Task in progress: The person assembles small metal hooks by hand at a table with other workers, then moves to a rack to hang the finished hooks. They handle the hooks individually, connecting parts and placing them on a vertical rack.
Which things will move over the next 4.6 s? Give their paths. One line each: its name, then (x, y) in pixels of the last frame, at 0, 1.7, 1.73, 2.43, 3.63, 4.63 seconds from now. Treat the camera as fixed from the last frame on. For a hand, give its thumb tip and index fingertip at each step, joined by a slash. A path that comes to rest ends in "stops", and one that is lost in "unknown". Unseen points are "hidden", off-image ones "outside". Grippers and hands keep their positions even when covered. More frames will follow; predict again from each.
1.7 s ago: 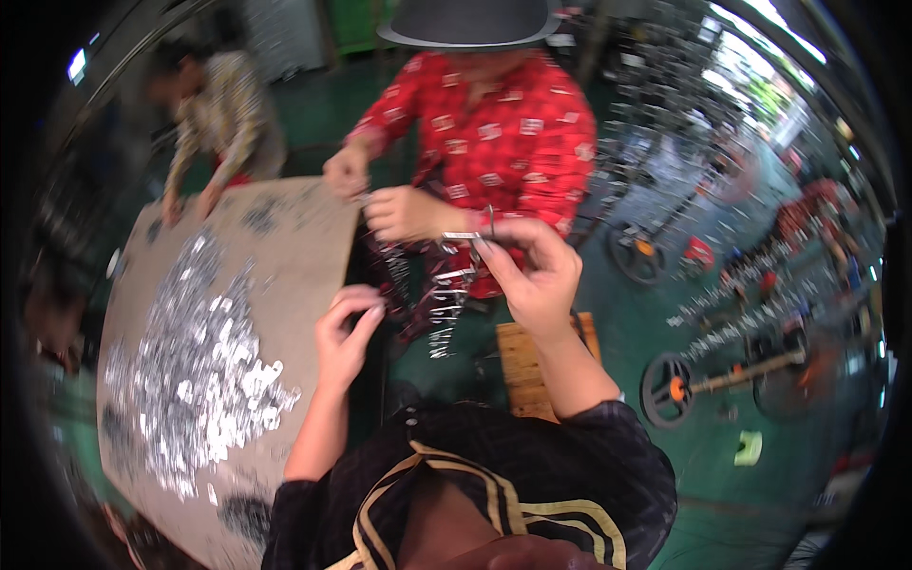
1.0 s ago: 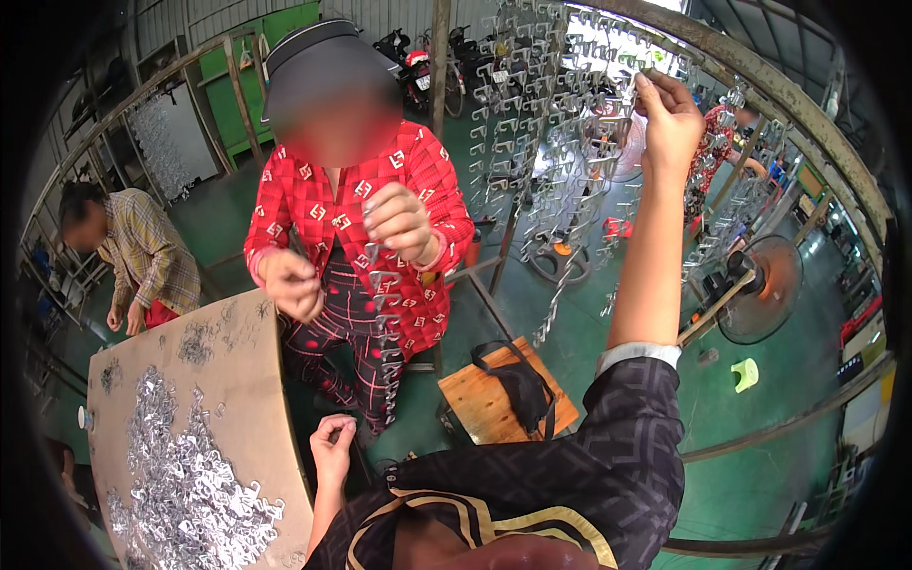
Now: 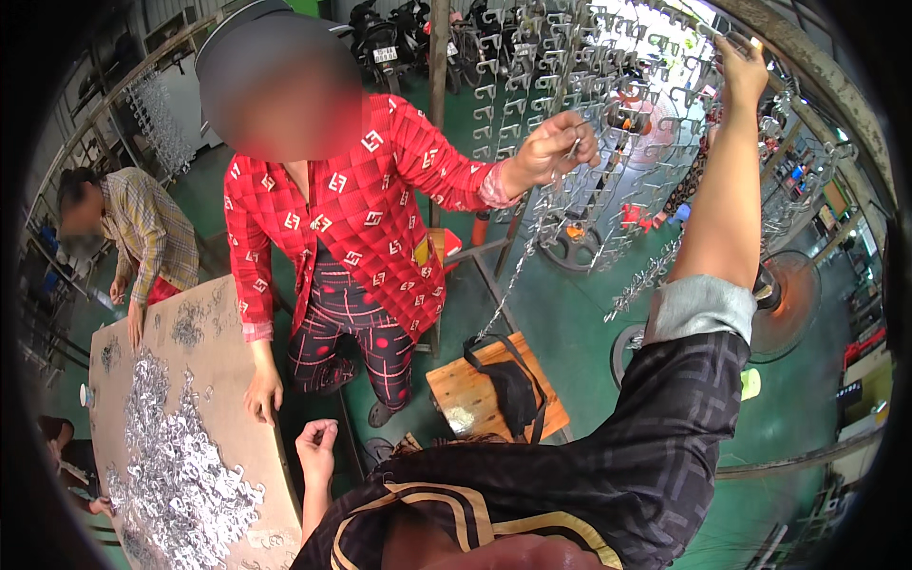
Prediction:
chain of metal hooks: (670, 242) hidden hidden (701, 302) stops
black waist bag: (513, 392) (513, 392) (513, 392) (513, 392) (524, 394) (527, 405)
left hand: (333, 426)/(333, 425) (352, 483)/(342, 478) (353, 483)/(343, 477) (349, 496)/(343, 490) (337, 508)/(336, 508) (347, 548)/(344, 549)
right hand: (715, 35)/(731, 36) (310, 468)/(287, 447) (312, 468)/(288, 447) (488, 383)/(501, 357) (554, 354)/(553, 363) (585, 353)/(580, 369)

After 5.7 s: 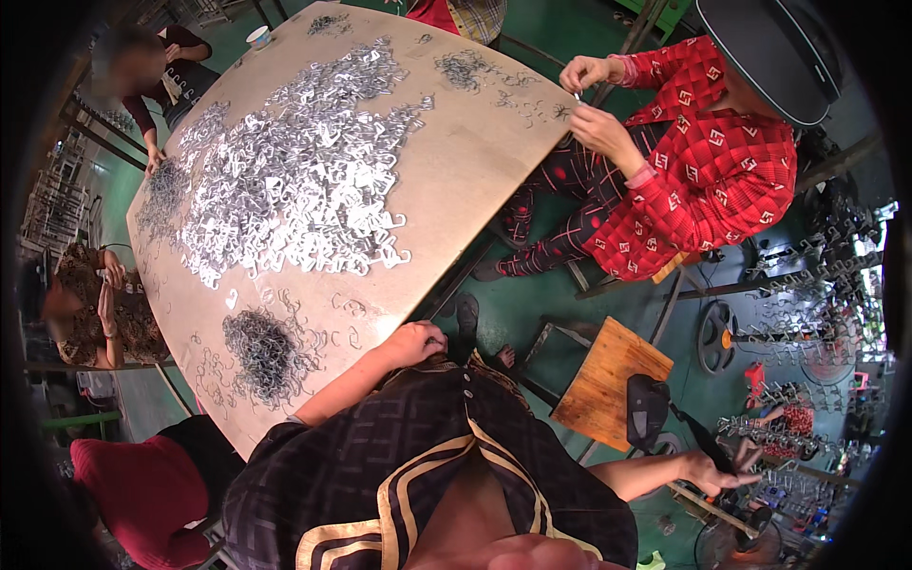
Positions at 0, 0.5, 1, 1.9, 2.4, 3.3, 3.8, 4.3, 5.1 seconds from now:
black waist bag: (648, 410) (609, 472) outside hidden hidden hidden hidden hidden hidden
square wooden-top stool: hidden hidden hidden hidden hidden (474, 505) (464, 503) (474, 497) (525, 474)
left hand: (438, 347)/(440, 341) (443, 349)/(445, 341) (448, 357)/(450, 349) (413, 318)/(408, 301) (408, 316)/(405, 297) (410, 303)/(410, 291) (499, 464)/(519, 457) (495, 463)/(504, 448) (530, 431)/(546, 412)

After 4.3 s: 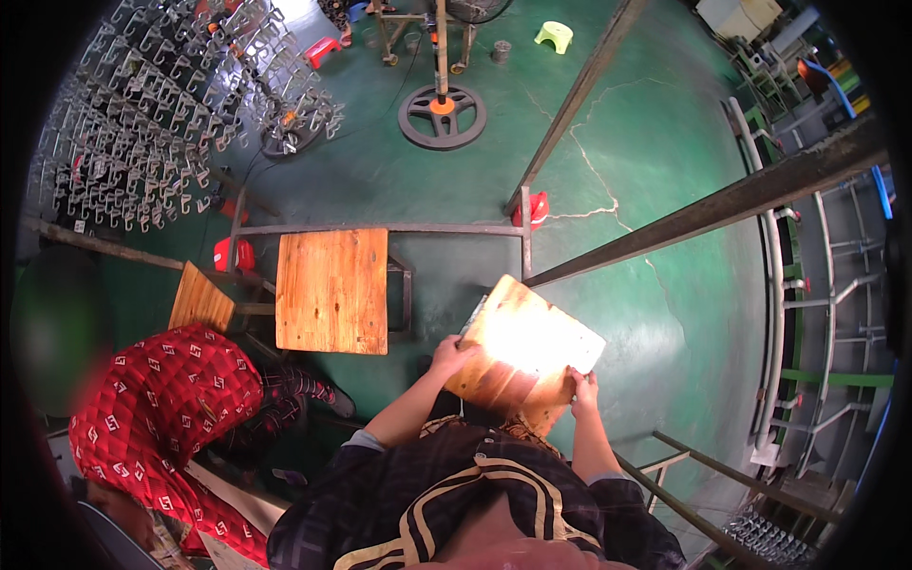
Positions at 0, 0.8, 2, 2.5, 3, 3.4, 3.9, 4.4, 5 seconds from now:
square wooden-top stool: (524, 353) (469, 318) (472, 317) (469, 321) (461, 314) stops
left hand: (477, 349)/(462, 341) (426, 333)/(404, 321) (464, 331)/(433, 311) (501, 334)/(457, 328) (501, 322)/(464, 317) (585, 194)/(562, 195) (594, 121)/(590, 129) (567, 32)/(563, 35) (569, 4)/(566, 8)
right hand: (572, 369)/(584, 368) (522, 301)/(528, 295) (592, 338)/(587, 340) unknown

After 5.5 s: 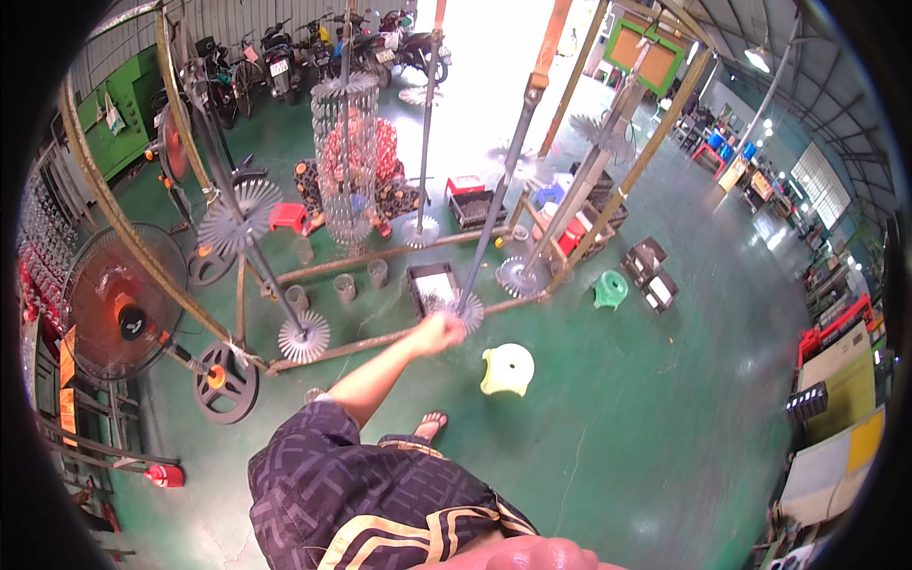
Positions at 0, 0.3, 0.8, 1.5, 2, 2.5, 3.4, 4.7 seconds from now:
hanging rod with spoked discs: (506, 185) (498, 178) (514, 135) (334, 464) outside hidden hidden (50, 401)
left hand: (457, 337)/(455, 331) (531, 122)/(514, 114) (557, 64)/(534, 70) (327, 421)/(325, 424) (178, 555)/(175, 549) (108, 519)/(103, 516) (103, 501)/(102, 502) (75, 439)/(74, 436)
right hand: (503, 489)/(503, 492) (534, 420)/(535, 424) (554, 390)/(556, 392) (479, 384)/(479, 380) outside/(140, 557) unknown

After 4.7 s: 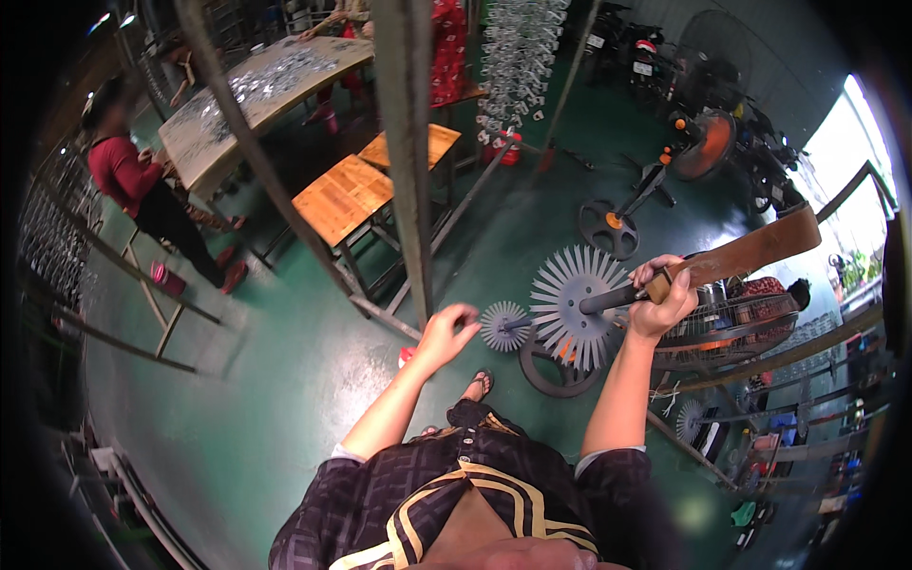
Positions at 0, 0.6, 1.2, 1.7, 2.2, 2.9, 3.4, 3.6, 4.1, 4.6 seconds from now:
chain of metal hooks: hidden hidden (511, 1) outside (500, 5) (499, 46) (540, 130) (562, 157) (570, 169) (572, 172)
hanging rod with spoked discs: (589, 305) (635, 223) (631, 160) (616, 135) (617, 125) (615, 109) (612, 92) stops
left hand: (476, 327)/(472, 315) (521, 66)/(519, 63) outside outside outside (488, 6)/(490, 5) (546, 107)/(547, 106) (568, 134)/(569, 133) (579, 149)/(579, 148) (581, 151)/(583, 149)
right hand: (687, 272)/(659, 262) (698, 208)/(676, 207) (682, 145)/(664, 151) (665, 114)/(650, 119) (663, 98)/(648, 106) (660, 74)/(643, 84) (659, 58)/(640, 67) stops

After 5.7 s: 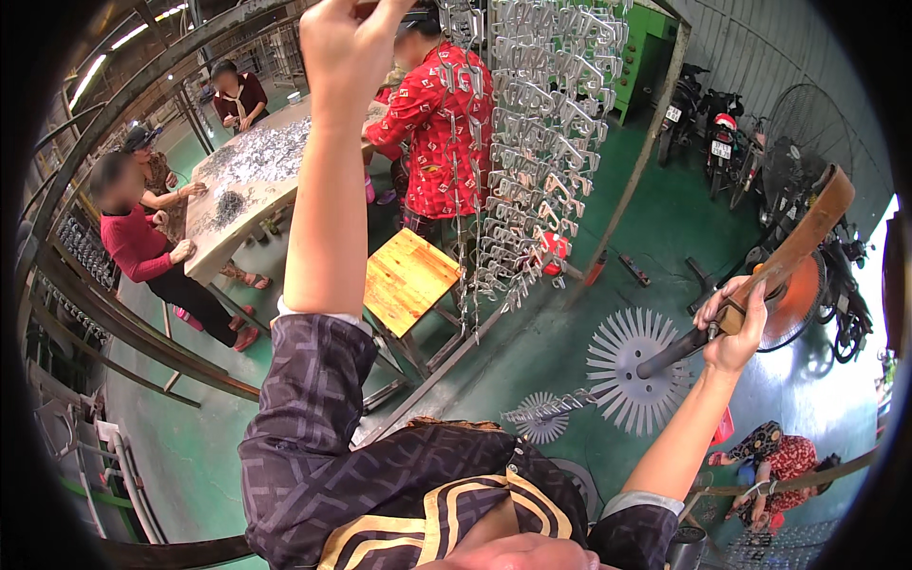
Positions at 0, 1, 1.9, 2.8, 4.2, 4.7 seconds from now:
chain of metal hooks: (553, 406) (562, 410) (576, 398) (553, 406) (559, 407) (576, 403)
chain of metal hooks: (453, 164) (449, 234) (554, 399) (546, 401) (550, 403) (565, 399)
chain of metal hooks: (477, 164) (477, 164) (477, 164) (477, 164) (509, 278) (547, 381)
left hand: outside (432, 105)/(438, 100) (560, 380)/(562, 380) (473, 160)/(483, 150) (517, 183)/(519, 174) (556, 357)/(561, 356)

